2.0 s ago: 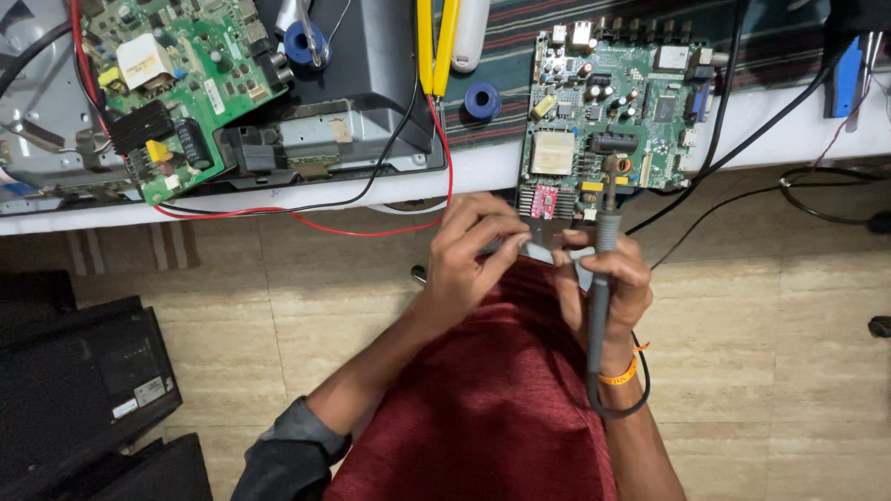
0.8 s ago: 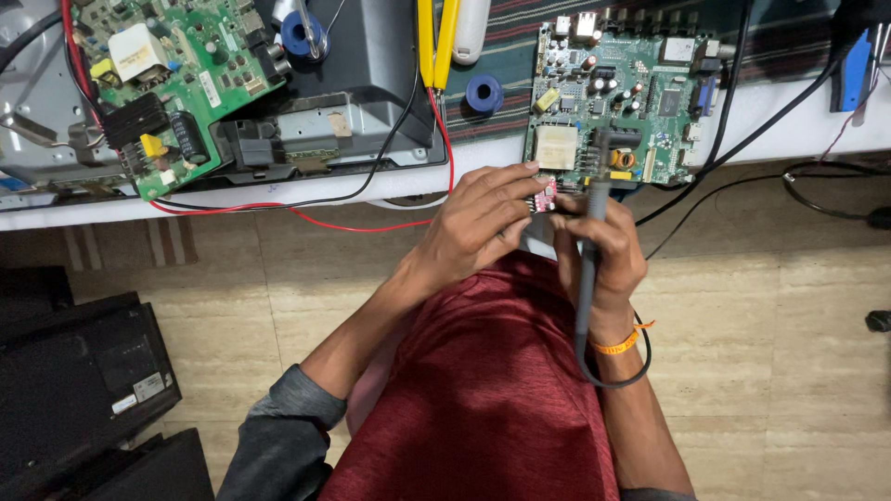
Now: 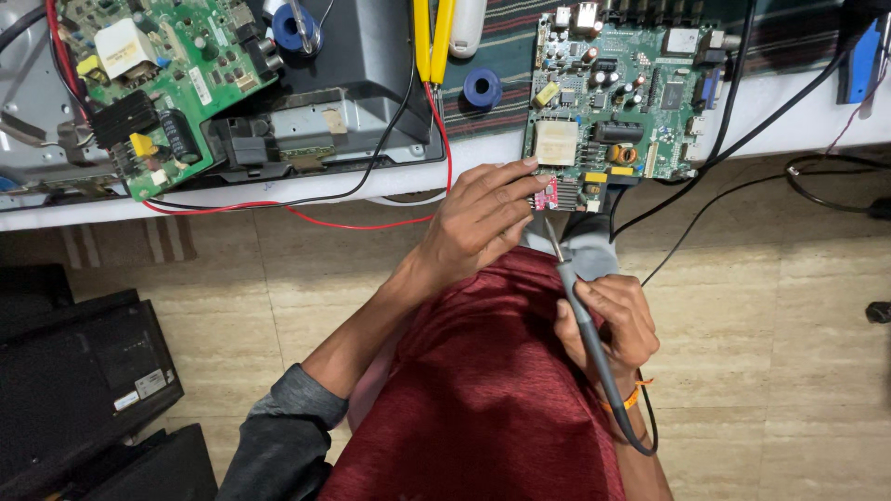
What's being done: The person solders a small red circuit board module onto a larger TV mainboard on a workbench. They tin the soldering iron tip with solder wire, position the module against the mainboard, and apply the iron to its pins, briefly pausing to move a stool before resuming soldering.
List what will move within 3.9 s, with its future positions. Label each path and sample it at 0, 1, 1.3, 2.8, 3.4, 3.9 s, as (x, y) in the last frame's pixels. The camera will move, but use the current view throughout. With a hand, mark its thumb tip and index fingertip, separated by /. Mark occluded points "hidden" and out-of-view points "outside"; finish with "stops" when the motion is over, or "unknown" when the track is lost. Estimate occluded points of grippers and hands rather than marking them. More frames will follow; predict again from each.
grey soldering iron: (582, 317) (577, 320) (577, 321) (608, 318) (614, 242) (631, 235)
left hand: (522, 222)/(525, 211) (523, 222)/(530, 206) (523, 221)/(531, 205) (521, 220)/(529, 206) (523, 217)/(518, 193) (489, 238)/(477, 205)
right hand: (562, 296)/(582, 288) (554, 286)/(567, 278) (552, 287)/(566, 279) (586, 287)/(611, 280) (573, 221)/(602, 212) (598, 212)/(620, 204)

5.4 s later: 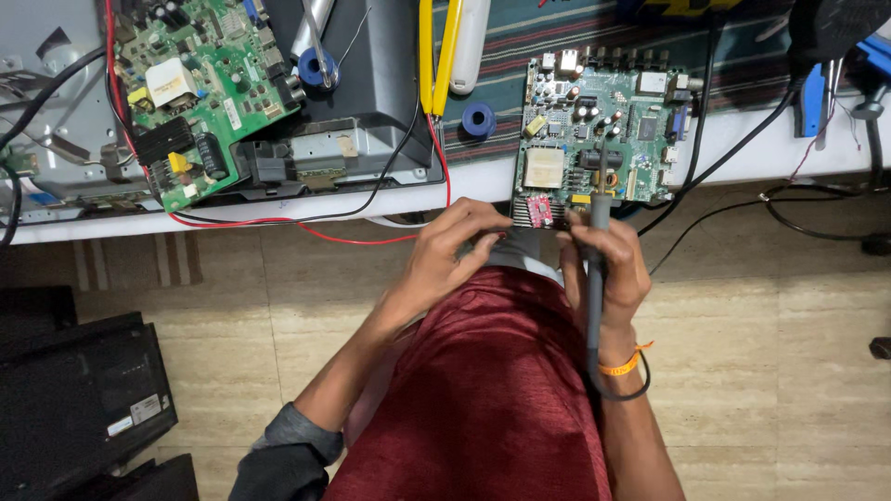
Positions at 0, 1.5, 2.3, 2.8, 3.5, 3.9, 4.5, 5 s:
grey soldering iron: (597, 259) (586, 263) (583, 277) (587, 276) (577, 272) (571, 271) (567, 257) (567, 253)
left hand: (495, 240)/(508, 222) (517, 233)/(522, 220) (513, 242)/(522, 222) (532, 255)/(544, 228) (524, 250)/(520, 238) (523, 242)/(525, 226) (513, 238)/(510, 229) (518, 241)/(517, 236)
right hand: (560, 235)/(582, 228) (559, 230)/(576, 230) (547, 249)/(572, 253) (553, 251)/(578, 250) (546, 250)/(570, 247) (539, 247)/(564, 246) (520, 243)/(555, 229) (535, 231)/(561, 222)

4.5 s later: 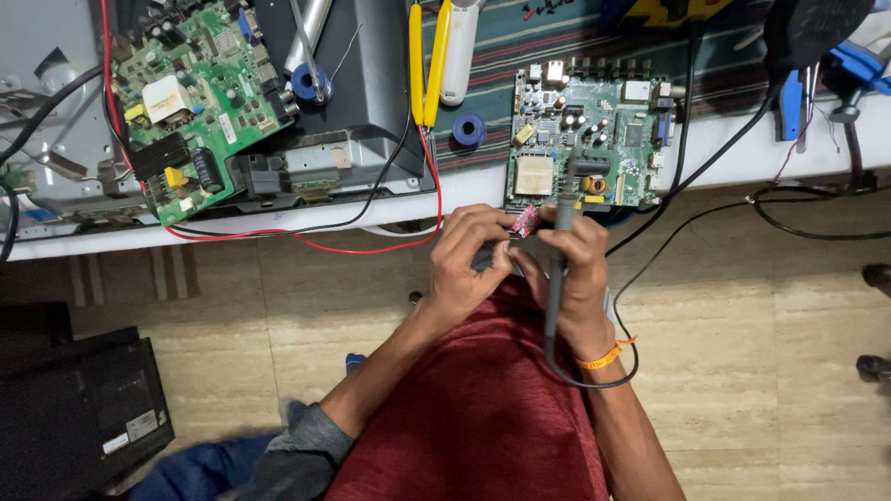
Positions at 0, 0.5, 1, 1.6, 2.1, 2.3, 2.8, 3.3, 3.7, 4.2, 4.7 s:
grey soldering iron: (558, 262) (559, 258) (579, 280) (567, 341) (563, 339) (564, 340) (565, 339) (565, 339) (578, 338) (579, 338) (594, 335)
right hand: (513, 249)/(546, 234) (527, 237)/(551, 228) (548, 263)/(569, 250) (549, 309)/(559, 301) (543, 307)/(555, 302) (543, 310)/(553, 301) (545, 312)/(551, 301) (544, 310)/(554, 299) (558, 311)/(572, 300) (558, 309)/(573, 300) (573, 307)/(589, 296)

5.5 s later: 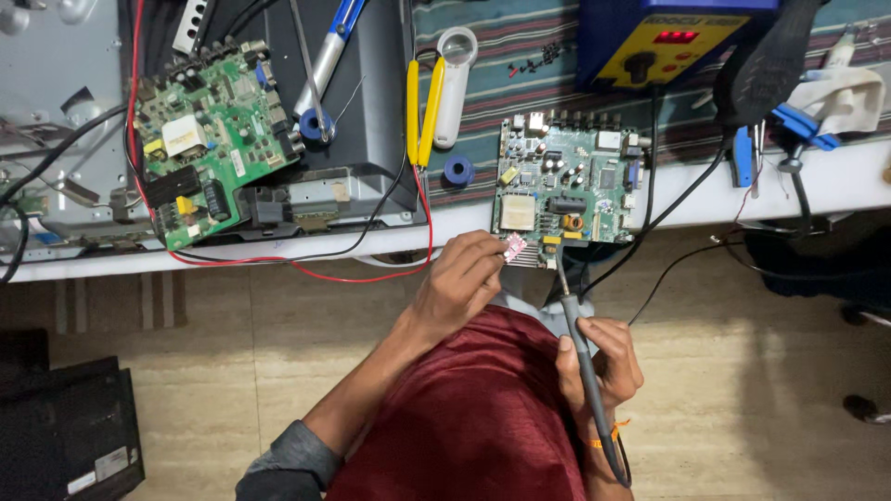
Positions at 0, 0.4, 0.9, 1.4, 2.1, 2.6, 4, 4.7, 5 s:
grey soldering iron: (583, 359) (589, 359) (593, 355) (597, 362) (581, 367) (571, 368) (568, 368) (585, 370) (636, 369)
blue solder wire spool: (458, 170) (458, 170) (458, 170) (462, 220) (468, 294) hidden (491, 295) hidden hidden
left hand: (498, 277)/(500, 261) (494, 275)/(497, 253) (482, 260)/(458, 203) (475, 172)/(470, 159) (488, 289)/(483, 277) (489, 300)/(492, 281) (509, 284)/(503, 274) (504, 276)/(501, 267) (429, 302)/(431, 292)
right hand: (568, 335)/(586, 324) (573, 334)/(591, 321) (576, 334)/(593, 322) (580, 339)/(599, 328) (562, 344)/(581, 333) (551, 342)/(568, 334) (548, 338)/(562, 330) (567, 344)/(584, 332) (622, 350)/(644, 337)

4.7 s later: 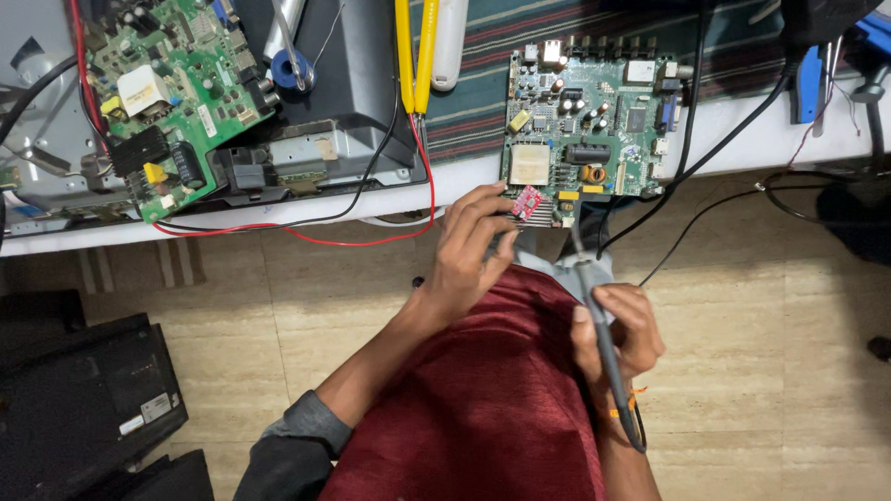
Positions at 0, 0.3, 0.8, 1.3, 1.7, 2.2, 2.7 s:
grey soldering iron: (603, 334) (659, 334) (741, 375) (839, 383) outside hidden hidden
left hand: (516, 235)/(513, 226) (434, 267)/(436, 255) (479, 246)/(481, 235) (540, 280)/(540, 264) (516, 291)/(513, 279) (508, 254)/(498, 240) (547, 320)/(495, 306)
right hand: (584, 306)/(604, 294) (645, 313)/(671, 300) (729, 349)/(757, 349) (835, 318)/(866, 318) outside unknown

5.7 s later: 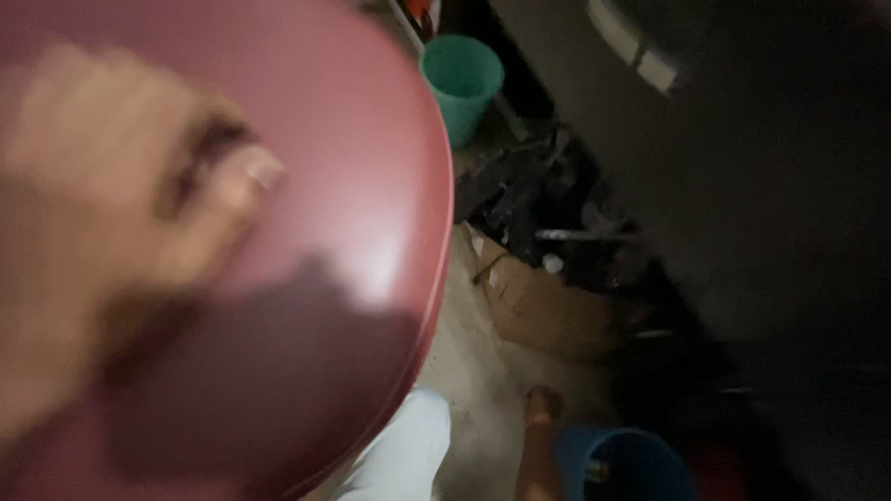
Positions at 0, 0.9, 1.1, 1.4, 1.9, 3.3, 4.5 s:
round maroon stool: (209, 237) (33, 174) outside (243, 36) hidden hidden hidden
left hand: (277, 160)/(234, 125) (318, 163)/(277, 53) (345, 188)/(370, 42) (348, 157)/(411, 114) (407, 91)/(419, 92) unknown
right hand: (502, 364)/(510, 354) outside outside outside outside unknown

